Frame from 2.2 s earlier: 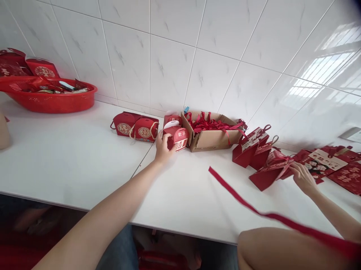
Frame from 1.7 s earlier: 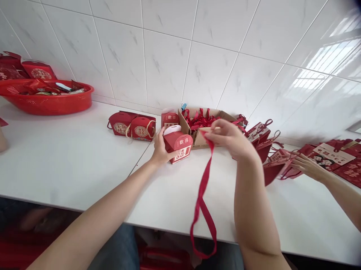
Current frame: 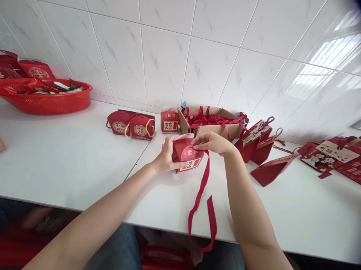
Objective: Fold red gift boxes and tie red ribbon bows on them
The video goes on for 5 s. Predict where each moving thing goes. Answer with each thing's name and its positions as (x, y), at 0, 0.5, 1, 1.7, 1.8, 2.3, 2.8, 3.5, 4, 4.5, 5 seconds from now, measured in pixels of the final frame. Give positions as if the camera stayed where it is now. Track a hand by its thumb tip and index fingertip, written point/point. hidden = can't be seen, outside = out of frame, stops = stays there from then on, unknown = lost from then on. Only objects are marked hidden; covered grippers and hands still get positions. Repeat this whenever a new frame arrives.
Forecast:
red gift box with cord handle: (188, 154) (189, 155) (189, 156) (189, 157) (189, 157) (190, 158) (191, 159) (191, 159) (192, 159) (193, 166) (189, 173)
red satin ribbon: (195, 210) (185, 201) (186, 193) (186, 193) (186, 193) (186, 192) (186, 192) (196, 159) (198, 149) (201, 167) (202, 168)
left hand: (189, 164)/(183, 138) (189, 167)/(190, 140) (188, 167)/(189, 147) (189, 168)/(189, 147) (189, 169)/(190, 146) (190, 170)/(190, 147) (190, 170)/(191, 147) (191, 170)/(191, 149) (195, 173)/(191, 149) (202, 179)/(187, 166) (201, 152)/(191, 154)
right hand: (193, 149)/(191, 146) (196, 138)/(194, 135) (201, 128)/(206, 126) (187, 141)/(194, 137) (187, 141)/(194, 137) (189, 138)/(194, 134) (188, 140)/(189, 138) (224, 127)/(224, 124) (228, 119)/(229, 113) (207, 173)/(203, 187) (207, 162)/(199, 174)

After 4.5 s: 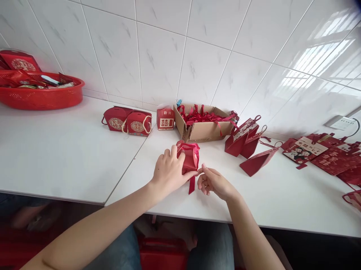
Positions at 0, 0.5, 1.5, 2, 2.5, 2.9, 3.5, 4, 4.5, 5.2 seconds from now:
red gift box with cord handle: (188, 158) (186, 165) (190, 156) (196, 139) (193, 133) (188, 133) (189, 136) (190, 141) (188, 145) (185, 158)
red satin ribbon: (195, 159) (196, 160) (197, 142) (199, 137) (197, 138) (192, 116) (198, 114) (197, 118) (195, 114) (189, 142)
left hand: (196, 170)/(182, 158) (195, 145)/(186, 147) (191, 104)/(191, 109) (194, 86)/(191, 93) (197, 88)/(196, 87) (207, 98)/(206, 96) (206, 100)/(205, 98) (196, 128)/(199, 115) (193, 94)/(187, 110) (171, 121)/(170, 126)
right hand: (200, 164)/(197, 177) (201, 155)/(193, 166) (208, 120)/(205, 126) (215, 101)/(210, 104) (216, 98)/(210, 103) (199, 105)/(193, 107) (202, 103)/(194, 115) (201, 107)/(195, 115) (201, 115)/(194, 117) (221, 159)/(214, 160)

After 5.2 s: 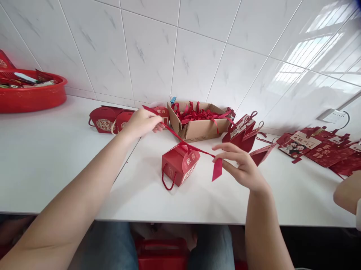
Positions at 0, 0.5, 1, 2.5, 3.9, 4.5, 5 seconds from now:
red gift box with cord handle: (180, 164) (179, 165) (183, 165) (185, 167) (187, 168) (190, 169) (193, 169)
red satin ribbon: (185, 144) (182, 152) (184, 154) (185, 157) (192, 154) (193, 151) (193, 151)
left hand: (164, 121)/(164, 127) (143, 145)/(141, 152) (158, 157)/(142, 164) (180, 154)/(177, 158) (178, 156)/(177, 156) (195, 144)/(192, 149) (195, 141)/(193, 145)
right hand: (220, 161)/(212, 162) (224, 165)/(219, 167) unknown

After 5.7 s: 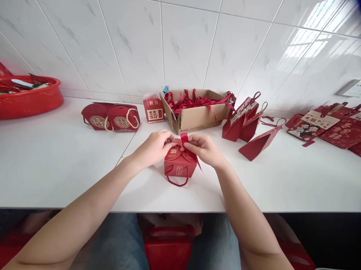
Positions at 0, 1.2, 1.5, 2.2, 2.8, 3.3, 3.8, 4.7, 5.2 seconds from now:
red gift box with cord handle: (180, 160) (178, 163) (176, 163) (176, 163) (173, 164) (173, 163) (173, 161) (174, 166) (174, 165)
red satin ribbon: (184, 143) (177, 142) (176, 142) (176, 142) (181, 149) (177, 149) (174, 147) (175, 150) (173, 151)
right hand: (183, 144)/(182, 146) (176, 143)/(185, 136) (176, 143)/(179, 144) (178, 142)/(179, 148) (177, 141)/(179, 154) (179, 140)/(177, 151) (183, 147)/(183, 142) (186, 148)/(173, 148) (191, 150)/(171, 149)

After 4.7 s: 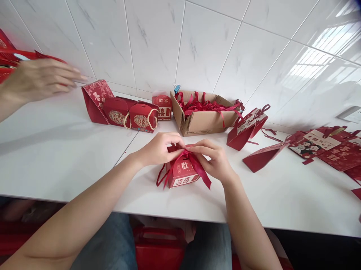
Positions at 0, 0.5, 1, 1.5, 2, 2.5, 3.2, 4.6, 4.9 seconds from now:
left hand: (184, 150)/(185, 152) (181, 148)/(181, 151) (179, 147)/(179, 149) (182, 148)/(186, 150) (183, 147)/(186, 148) (182, 146)/(185, 148) (180, 144)/(183, 145) (192, 154)/(188, 156) (185, 138)/(185, 139)
right hand: (198, 152)/(184, 150) (202, 154)/(183, 152) (199, 156)/(180, 161) (199, 155)/(180, 161) (197, 155)/(186, 149) (199, 157)/(182, 158) (196, 156)/(187, 152) (205, 148)/(204, 150) (202, 153)/(199, 149)

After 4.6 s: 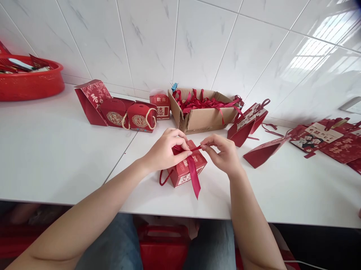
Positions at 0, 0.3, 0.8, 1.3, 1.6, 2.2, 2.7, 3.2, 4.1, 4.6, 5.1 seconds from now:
red satin ribbon: (190, 154) (184, 153) (183, 152) (182, 156) (181, 157) (184, 154) (184, 154) (184, 153) (187, 155) stops
left hand: (191, 153)/(187, 154) (183, 137)/(183, 138) (182, 147)/(180, 147) (183, 142)/(183, 146) (181, 142)/(181, 145) (185, 141)/(179, 146) (183, 141)/(177, 145) (183, 140)/(177, 145) (176, 127)/(174, 139) (177, 151)/(180, 145) (180, 148)/(178, 150)
right hand: (204, 146)/(203, 148) (201, 151)/(198, 147) (199, 153)/(181, 151) (195, 157)/(178, 160) (195, 157)/(178, 162) (196, 155)/(186, 152) (196, 158)/(184, 156) (195, 159)/(183, 158) (213, 169)/(197, 133) (203, 161)/(205, 154) (202, 150)/(203, 149)

